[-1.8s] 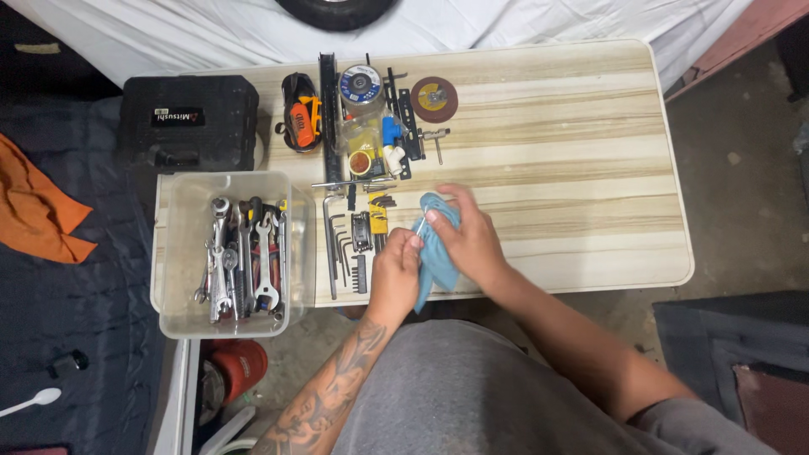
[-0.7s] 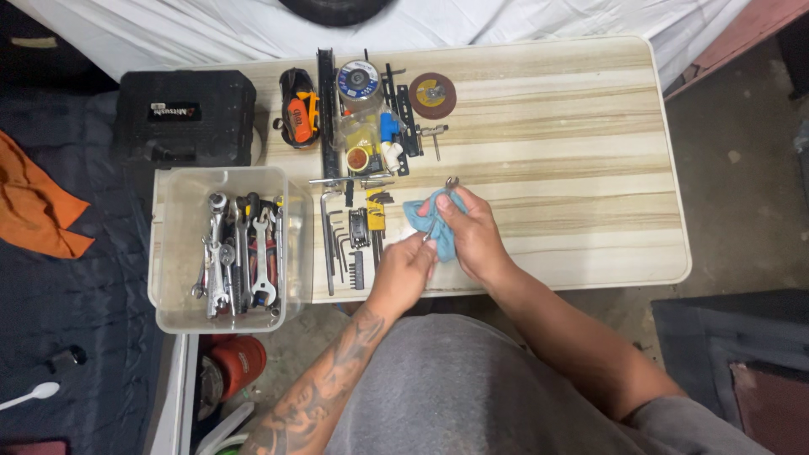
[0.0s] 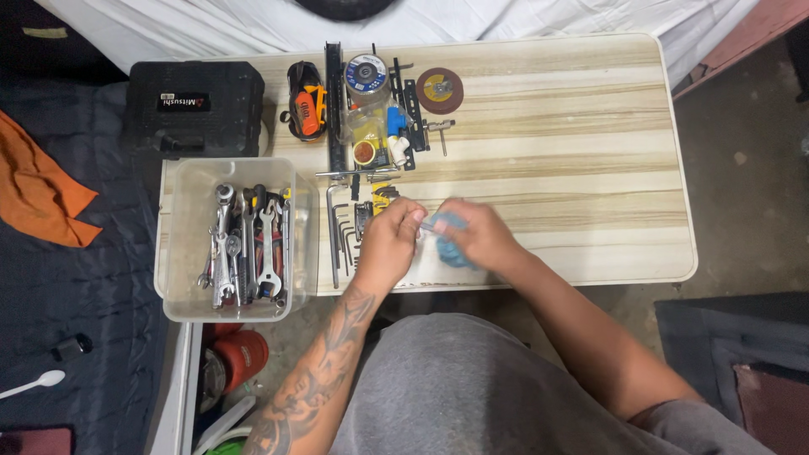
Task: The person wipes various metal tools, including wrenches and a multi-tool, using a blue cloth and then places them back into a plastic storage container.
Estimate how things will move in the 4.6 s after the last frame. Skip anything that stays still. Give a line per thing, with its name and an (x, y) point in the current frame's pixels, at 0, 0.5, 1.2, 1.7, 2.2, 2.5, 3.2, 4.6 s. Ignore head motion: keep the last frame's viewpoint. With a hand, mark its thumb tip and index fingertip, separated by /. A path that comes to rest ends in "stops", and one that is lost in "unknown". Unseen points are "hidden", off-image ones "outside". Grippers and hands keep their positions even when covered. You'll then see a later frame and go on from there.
blue cloth: (450, 238) (460, 207) (436, 214) (434, 229) (449, 217) (451, 200) (441, 196) (457, 230)
small silver wrench: (427, 226) (440, 223) (438, 240) (431, 254) (427, 227) (431, 229) (437, 226) (314, 228)
left hand: (419, 214)/(423, 217) (430, 237)/(438, 248) (435, 250)/(432, 248) (427, 251)/(439, 259) (421, 242)/(422, 250) (423, 242)/(430, 258) (438, 234)/(440, 237) (315, 250)/(313, 251)
right hand: (433, 225)/(436, 220) (468, 182)/(459, 184) (432, 201)/(441, 207) (438, 177)/(429, 201) (444, 198)/(445, 195) (433, 207)/(447, 200) (446, 173)/(442, 182) (326, 225)/(316, 202)

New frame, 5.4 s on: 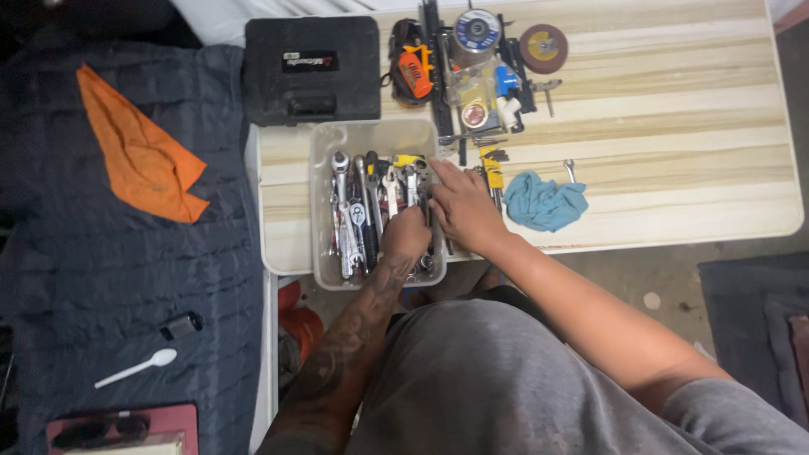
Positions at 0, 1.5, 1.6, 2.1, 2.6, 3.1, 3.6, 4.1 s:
blue cloth: (545, 202) (532, 207) (531, 205) (530, 204) (551, 169) (561, 197) (547, 172) (551, 217)
small silver wrench: (571, 176) (582, 181) (586, 175) (539, 183) (563, 184) (583, 178) (583, 175) (571, 189)
left hand: (423, 224)/(422, 223) (576, 214)/(565, 216) (574, 207)/(565, 203) (533, 170)/(541, 168) (546, 195)/(556, 199) (577, 186)/(590, 205) (577, 192)/(580, 207) (579, 168)/(576, 176)
right hand: (433, 205)/(431, 190) (581, 188)/(588, 193) (586, 184)/(588, 188) (560, 216)/(566, 194) (594, 174)/(593, 157) (638, 110)/(621, 130) (604, 145)/(587, 154) (577, 199)/(573, 194)

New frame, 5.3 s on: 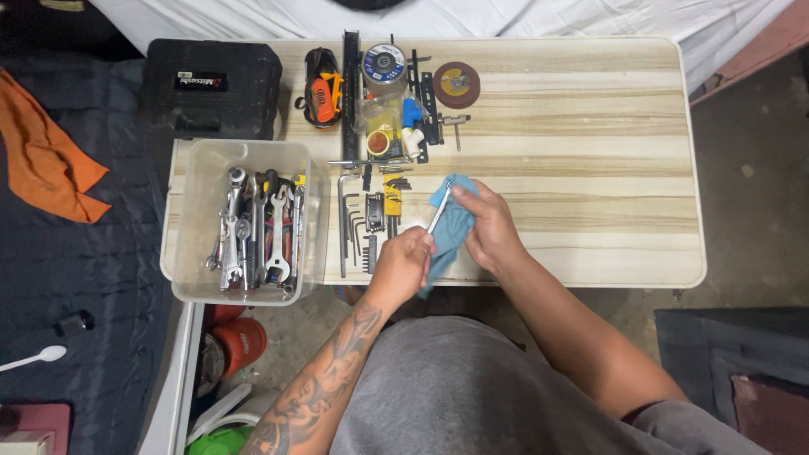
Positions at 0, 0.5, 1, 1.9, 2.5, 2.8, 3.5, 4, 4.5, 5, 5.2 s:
blue cloth: (453, 227) (456, 227) (451, 200) (426, 216) (433, 251) (471, 235) (466, 228) stops
small silver wrench: (437, 214) (443, 224) (436, 231) (428, 223) (414, 229) (448, 240) (366, 227) (299, 234) hidden hidden hidden
left hand: (430, 235)/(433, 255) (434, 235)/(440, 246) (425, 232)/(427, 250) (422, 229)/(432, 245) (413, 214)/(411, 193) (431, 245)/(432, 253) (351, 257)/(356, 248) (300, 242)/(301, 241) (312, 247)/(306, 247) (305, 239)/(298, 237) (290, 217)/(286, 218)
right hand: (459, 190)/(451, 181) (457, 204)/(451, 200) (444, 203)/(445, 200) (418, 199)/(407, 212) (420, 238)/(429, 242) (463, 182)/(462, 209) (362, 202)/(362, 196) (298, 213)/(295, 197) (302, 224)/(298, 194) (338, 232)/(345, 214) (383, 237)/(391, 221)

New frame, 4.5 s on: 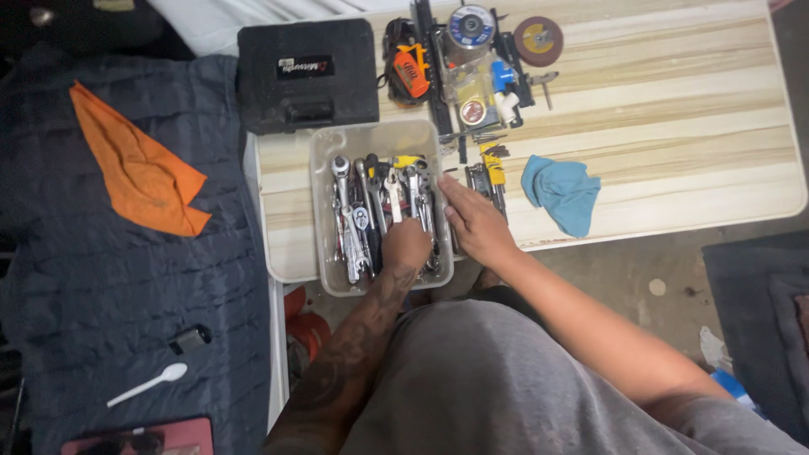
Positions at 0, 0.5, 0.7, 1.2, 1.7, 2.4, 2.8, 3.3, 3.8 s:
blue cloth: (561, 193) (561, 193) (561, 193) (539, 195) (566, 205) (565, 210) (571, 207) (590, 131) (586, 136)
metal chain breaker tool: (544, 82) (544, 82) (544, 82) (544, 82) (551, 92) (553, 150) (546, 142) (558, 176) (599, 165)
left hand: (429, 233)/(420, 235) (424, 226)/(413, 226) (428, 204)/(422, 206) (542, 212)/(529, 187) (564, 206)/(543, 186) (536, 154)/(519, 157) (536, 147)/(539, 147) (552, 168)/(555, 166) (602, 171)/(600, 183)
right hand: (447, 210)/(441, 180) (472, 213)/(473, 194) (507, 212)/(512, 195) (541, 200)/(543, 192) (552, 116)/(560, 118) (566, 163)/(562, 170) (572, 183)/(570, 179) (604, 149)/(605, 123) (608, 129)/(603, 149)

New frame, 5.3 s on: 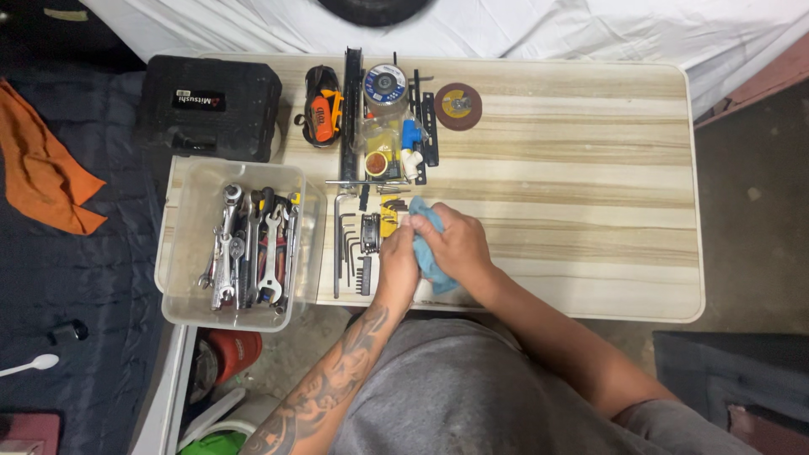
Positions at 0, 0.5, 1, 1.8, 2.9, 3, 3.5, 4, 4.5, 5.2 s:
blue cloth: (429, 246) (444, 229) (423, 252) (435, 255) (424, 249) (432, 249) (434, 241) (442, 232) (433, 256) (440, 253)
metal chain breaker tool: hidden (398, 227) (423, 230) (422, 261) hidden hidden (421, 257) (419, 240) (385, 233) (282, 248)
left hand: (405, 222)/(424, 245) (381, 213)/(399, 229) (394, 213)/(403, 220) (409, 217)/(413, 234) (406, 223)/(404, 231) (403, 218)/(407, 229) (412, 222)/(416, 238) (413, 218)/(413, 227) (377, 221)/(381, 227) (279, 253)/(286, 247)
right hand: (413, 218)/(429, 224) (481, 180)/(460, 195) (411, 260)/(408, 255) (418, 247)/(419, 232) (415, 260)/(423, 244) (424, 251)/(423, 243) (419, 238)/(428, 233) (424, 231)/(426, 228) (433, 234)/(444, 223) (299, 259)/(300, 248)

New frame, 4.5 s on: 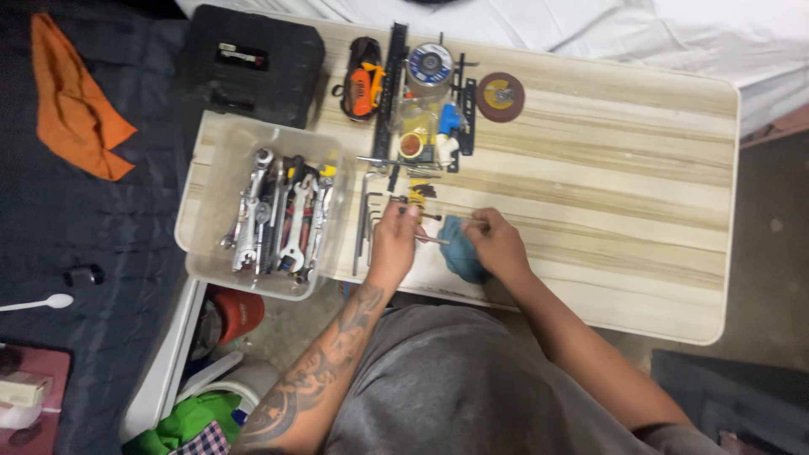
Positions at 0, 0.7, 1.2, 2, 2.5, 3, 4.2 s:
blue cloth: (461, 248) (468, 245) (468, 245) (468, 245) (468, 245) (468, 245) (435, 219)
metal chain breaker tool: (422, 220) (319, 222) (305, 230) hidden hidden (305, 233) (305, 233)
black folding multi-tool: (397, 214) (397, 214) (397, 214) (397, 214) (388, 206) (392, 213) (414, 232)
left hand: (415, 206)/(417, 213) (312, 228)/(319, 222) (302, 227)/(315, 219) (319, 244)/(333, 229) (314, 230)/(317, 215) (374, 251)/(374, 246) (398, 204)/(426, 206)
right hand: (466, 226)/(476, 216) (333, 236)/(334, 225) (327, 230)/(324, 230) (344, 241)/(344, 242) (386, 229)/(392, 201) (392, 230)/(391, 192) (435, 241)/(447, 214)

